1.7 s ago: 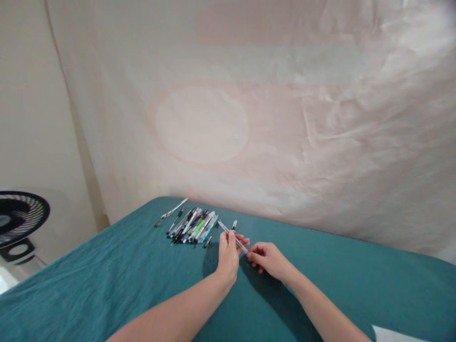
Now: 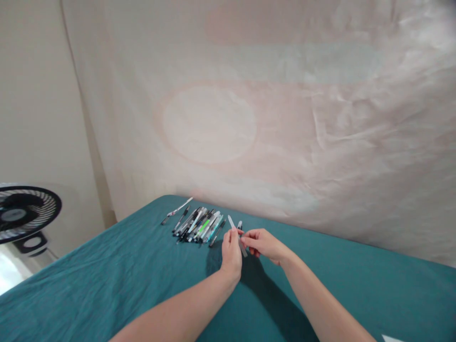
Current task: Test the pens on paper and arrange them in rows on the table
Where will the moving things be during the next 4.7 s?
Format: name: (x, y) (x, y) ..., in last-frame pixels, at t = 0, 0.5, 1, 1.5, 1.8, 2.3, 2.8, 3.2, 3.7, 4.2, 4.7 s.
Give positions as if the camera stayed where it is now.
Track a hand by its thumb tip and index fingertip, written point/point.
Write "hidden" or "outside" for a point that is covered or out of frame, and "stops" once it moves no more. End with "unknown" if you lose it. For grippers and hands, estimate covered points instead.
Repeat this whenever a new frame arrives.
translucent white pen barrel: (237, 236) (250, 235) (248, 235) (247, 236) (256, 235) stops
pen with black grip: (217, 236) (217, 236) (221, 230) (225, 226) (234, 223) (256, 241) (271, 271) stops
small metal pen tip: hidden hidden hidden hidden (242, 216) (263, 219) hidden hidden hidden hidden hidden
left hand: (236, 230)/(242, 235) (238, 224)/(240, 225) (226, 229)/(226, 226) (224, 228)/(222, 226) (234, 227)/(234, 223) (263, 236)/(263, 236) (277, 252)/(274, 261) stops
right hand: (242, 240)/(244, 248) (248, 238)/(248, 240) (245, 238)/(248, 239) (246, 239)/(245, 241) (246, 240)/(245, 243) (265, 221)/(259, 229) (274, 236)/(271, 243) (279, 236)/(275, 243) (279, 239)/(275, 245) stops

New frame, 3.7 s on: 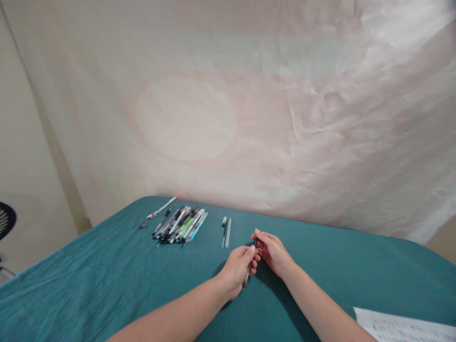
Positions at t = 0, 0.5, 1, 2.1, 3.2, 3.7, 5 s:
pen with black grip: (251, 261) (249, 264) (249, 264) (247, 259) (248, 256) stops
left hand: (256, 246)/(258, 255) (256, 246)/(257, 255) (256, 247)/(256, 255) (234, 242)/(232, 238) (253, 249)/(251, 255) (250, 246)/(253, 253) (250, 244)/(255, 256)
right hand: (258, 232)/(255, 238) (258, 232)/(256, 240) (257, 233)/(253, 240) (258, 232)/(253, 237) (257, 232)/(257, 239) (258, 233)/(254, 234) (264, 229)/(261, 229)

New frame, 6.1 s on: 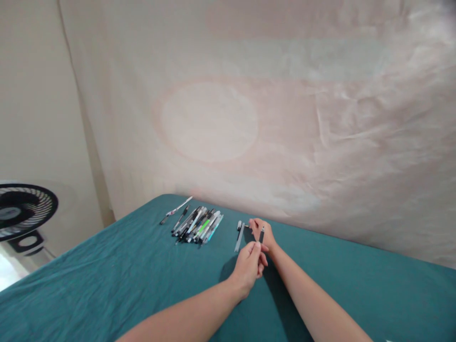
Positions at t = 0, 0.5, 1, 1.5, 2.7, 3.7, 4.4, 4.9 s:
pen with black grip: (259, 248) (259, 248) (260, 249) (260, 248) (266, 257) (263, 260) (261, 242) (252, 240)
thin black ink refill: hidden hidden hidden hidden (280, 228) (249, 232) hidden hidden
left hand: (260, 242)/(266, 250) (259, 243)/(266, 251) (261, 243)/(267, 251) (260, 243)/(267, 252) (269, 250)/(275, 261) (266, 246)/(273, 255) (260, 243)/(260, 243) (243, 237)/(242, 231)
right hand: (251, 221)/(249, 227) (271, 224)/(262, 229) (249, 227)/(247, 226) (248, 227)/(247, 230) (291, 214)/(288, 214) (250, 225)/(252, 231) (262, 227)/(262, 232) (250, 228)/(253, 233)

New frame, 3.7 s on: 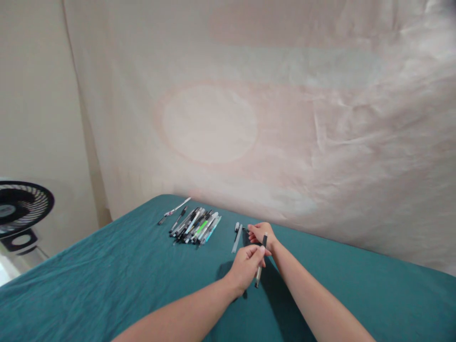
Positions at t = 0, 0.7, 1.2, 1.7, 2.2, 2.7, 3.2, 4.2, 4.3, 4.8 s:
pen with black grip: (261, 261) (259, 244) (250, 242) stops
clear retractable pen: hidden hidden hidden hidden hidden hidden (226, 228) (276, 274) (276, 274) (272, 276)
frosted gray pen grip: hidden hidden hidden hidden hidden hidden (232, 219) (284, 258) stops
thin black ink refill: (247, 234) hidden hidden hidden hidden (245, 243) stops
left hand: (263, 247)/(270, 257) (258, 245)/(258, 245) (242, 238)/(240, 233) (241, 238)/(239, 232) (242, 233)/(242, 228) (220, 226)/(215, 221) (230, 226)/(225, 225) (285, 267)/(280, 275) (284, 267)/(278, 275) (279, 262)/(280, 274)
right hand: (248, 227)/(250, 233) (260, 228)/(260, 234) (248, 230)/(251, 235) (251, 241)/(251, 245) (251, 247)/(251, 251) (263, 273)/(261, 273) (264, 269)/(263, 274) (290, 249)/(289, 260) (289, 249)/(290, 260) (290, 249)/(283, 251)

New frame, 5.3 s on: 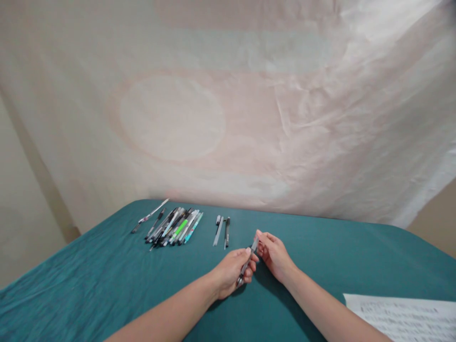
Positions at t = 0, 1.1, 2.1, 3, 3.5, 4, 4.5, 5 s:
clear retractable pen: (247, 261) (246, 263) (247, 263) (246, 267) (244, 271) (241, 270) (239, 268) (240, 267)
frosted gray pen grip: (255, 242) (254, 243) (256, 241) (258, 239) (268, 228) (232, 225) stops
thin pen refill: hidden hidden hidden hidden (257, 241) (248, 238) (243, 234) (245, 235)
left hand: (252, 249)/(256, 261) (252, 248)/(256, 260) (251, 249)/(255, 261) (252, 248)/(257, 257) (254, 252)/(255, 262) (248, 246)/(251, 256) (242, 243)/(247, 252) (244, 242)/(247, 252)
right hand: (260, 234)/(259, 241) (260, 233)/(256, 235) (261, 232)/(257, 236) (263, 231)/(260, 229) (271, 222)/(270, 223) (233, 214)/(233, 218) (237, 214)/(239, 219) (246, 236)/(243, 240)

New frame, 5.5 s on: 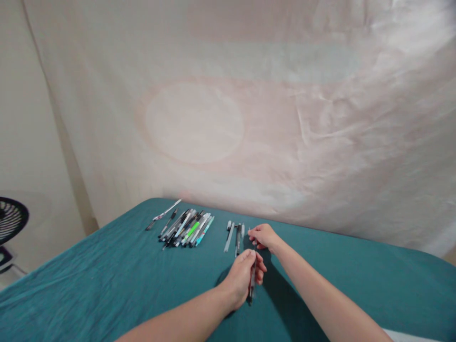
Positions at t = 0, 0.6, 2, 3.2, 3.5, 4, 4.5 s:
clear retractable pen: (253, 276) (252, 277) (252, 263) (244, 244) stops
left hand: (256, 250)/(260, 261) (255, 250)/(258, 259) (246, 242)/(251, 242) (202, 210)/(202, 203) (201, 220)/(201, 221) (202, 223)/(202, 220) (207, 221)/(205, 220)
right hand: (246, 233)/(251, 236) (257, 231)/(254, 241) (259, 251)/(259, 257) (246, 243)/(252, 255) (250, 258)/(259, 272) (261, 265)/(267, 279) (264, 265)/(268, 278)

